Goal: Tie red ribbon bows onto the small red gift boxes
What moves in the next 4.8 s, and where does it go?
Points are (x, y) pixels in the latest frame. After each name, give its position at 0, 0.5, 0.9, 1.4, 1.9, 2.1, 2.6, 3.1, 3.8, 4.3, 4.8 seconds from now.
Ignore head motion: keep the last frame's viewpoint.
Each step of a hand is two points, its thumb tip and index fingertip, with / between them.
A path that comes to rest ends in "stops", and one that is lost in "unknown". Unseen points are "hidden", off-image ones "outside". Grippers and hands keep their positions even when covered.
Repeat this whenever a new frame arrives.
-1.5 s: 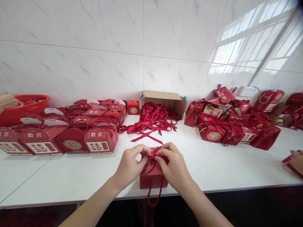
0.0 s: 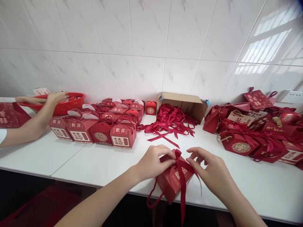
red gift box with cord handle: (174, 178) (177, 179) (176, 176) (174, 173) stops
red satin ribbon: (179, 163) (174, 162) (173, 158) (167, 162) (169, 162) (167, 162) (170, 163) (167, 160) (170, 159) stops
left hand: (175, 161)/(177, 163) (173, 157)/(176, 161) (168, 155)/(172, 159) (164, 152)/(169, 157) (162, 158)/(167, 159) (162, 160)/(167, 162) (172, 157)/(164, 160) (166, 153)/(168, 160) (177, 151)/(168, 154) (179, 157)/(170, 158) (179, 161)/(169, 156)
right hand: (188, 159)/(186, 154) (181, 160)/(175, 155) (186, 157)/(173, 157) (178, 165)/(166, 165) (179, 165)/(169, 169) (180, 163)/(171, 168) (183, 163)/(172, 169) (181, 158)/(178, 146) (182, 155)/(181, 149) (183, 150)/(182, 148) (181, 153)/(183, 156)

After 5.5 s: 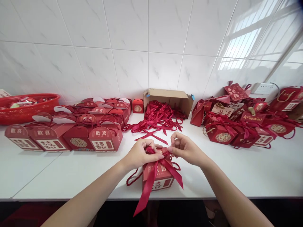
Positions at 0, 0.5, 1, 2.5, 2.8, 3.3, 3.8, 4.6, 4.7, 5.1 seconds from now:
red gift box with cord handle: (158, 173) (157, 174) (156, 174) (232, 132) stops
red satin ribbon: (160, 155) (161, 157) (160, 156) (242, 127) stops
small red cube box with gold emblem: (138, 106) (138, 106) (138, 106) (138, 106) (138, 106) (138, 106) (137, 104) (138, 116) stops
red satin ribbon: (160, 139) (160, 139) (160, 139) (160, 139) (160, 139) (160, 139) (160, 139) (152, 145) (149, 151) (150, 149)
red satin ribbon: (143, 137) (143, 137) (143, 137) (143, 137) (143, 137) (143, 137) (143, 137) (143, 137) (144, 164) (142, 156)
left hand: (163, 157)/(153, 155) (160, 159)/(148, 156) (162, 159)/(148, 157) (143, 144)/(141, 141) (145, 143)/(145, 137) (144, 120)/(144, 115) (140, 103)/(136, 98) (151, 124)/(150, 115) (158, 138)/(159, 128) (155, 141)/(152, 131)
right hand: (168, 148)/(173, 145) (167, 149)/(172, 147) (167, 145)/(175, 146) (213, 131)/(220, 124) (176, 133)/(180, 126) (149, 138)/(152, 131) (151, 136)/(155, 129) (148, 156)/(145, 150) (148, 164)/(144, 160) (159, 137)/(156, 134)

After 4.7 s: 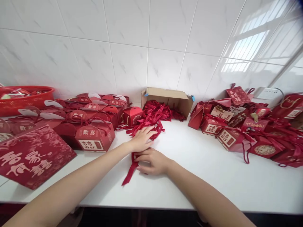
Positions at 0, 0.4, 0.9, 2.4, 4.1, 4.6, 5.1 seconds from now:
flat red floral gift bag: (32, 158) (32, 158) (32, 158) (32, 158) (131, 172) (160, 187) (161, 187)
dark red handle strap with gold pin: hidden hidden hidden hidden (169, 201) (166, 186) (168, 182)
red satin ribbon: (135, 159) (141, 154) (142, 154) (148, 145) (136, 153) stops
red satin ribbon: (130, 173) (132, 164) (132, 168) (128, 168) (127, 153) stops
left hand: (152, 140)/(154, 130) (148, 144)/(147, 133) (145, 150)/(149, 138) (146, 139)/(149, 138) (123, 175)/(116, 159) (149, 174)/(153, 171) (149, 175)/(151, 173)
right hand: (138, 169)/(134, 164) (153, 139)/(150, 136) (158, 137)/(155, 135) (150, 139)/(151, 141) (178, 186)/(180, 189) (168, 184)/(167, 185) (171, 181)/(169, 180)

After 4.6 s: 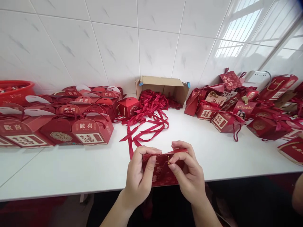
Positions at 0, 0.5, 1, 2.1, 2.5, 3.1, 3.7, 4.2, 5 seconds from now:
dark red handle strap with gold pin: (169, 165) (170, 164) (165, 168) (166, 168) (166, 165) (168, 169) (145, 159) (151, 173) (154, 172)
left hand: (153, 157)/(156, 154) (152, 158)/(155, 156) (152, 159)/(155, 156) (157, 158)/(158, 158) (158, 158)/(158, 158) (160, 162)/(147, 146) (136, 153)/(128, 146) (151, 164)/(161, 160) (157, 167)/(163, 166)
right hand: (171, 163)/(170, 164) (173, 161)/(172, 160) (171, 163)/(168, 164) (172, 164)/(169, 164) (172, 163)/(169, 163) (167, 161)/(173, 161) (170, 170)/(174, 166) (168, 179)/(170, 177) (166, 171)/(168, 169)

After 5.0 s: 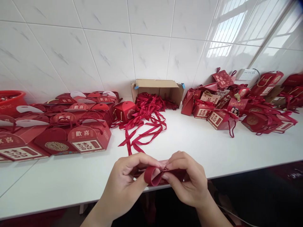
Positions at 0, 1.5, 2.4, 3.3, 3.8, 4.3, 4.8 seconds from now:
flat red floral gift bag: (161, 175) (162, 168) hidden (223, 117) stops
dark red handle strap with gold pin: (152, 176) (155, 158) (228, 102) stops
red satin ribbon: (137, 141) (137, 141) (141, 149) (157, 165) (169, 149) (166, 149) (171, 150)
red gift box with cord handle: (89, 137) (89, 137) (89, 137) (89, 137) (90, 135) (135, 151) (146, 153)
left hand: (157, 170)/(162, 169) (154, 162)/(151, 153) (145, 166)/(146, 152) (151, 170)/(153, 176) (99, 134)/(74, 123) (128, 159)/(122, 135) (144, 160)/(146, 137)
right hand: (166, 173)/(168, 171) (166, 164)/(184, 162) unknown

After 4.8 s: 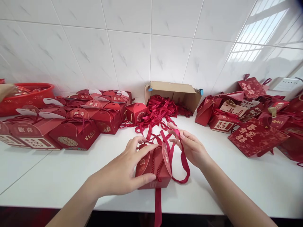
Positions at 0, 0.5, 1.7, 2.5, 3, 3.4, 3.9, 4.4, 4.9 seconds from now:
red satin ribbon: (187, 174) (193, 178) (195, 181) (195, 182) (194, 182) (192, 180) (193, 183) (188, 186) (170, 163)
red gift box with cord handle: (153, 166) (156, 167) (156, 167) (157, 167) (156, 165) (155, 164) (156, 166) (155, 173) (152, 170)
left hand: (151, 177)/(156, 147) (156, 168)/(154, 162) (149, 165)/(148, 159) (139, 174)/(146, 149) (135, 175)/(138, 175) (133, 185)/(139, 196) (143, 162)/(150, 157) (159, 145)/(160, 150) (141, 155)/(139, 144)
right hand: (180, 134)/(181, 142) (176, 145)/(182, 155) (173, 148)/(177, 158) (171, 150)/(175, 160) (169, 151)/(174, 159) (167, 153)/(172, 154) (166, 153)/(170, 156) (166, 147)/(165, 145) (182, 144)/(180, 151)

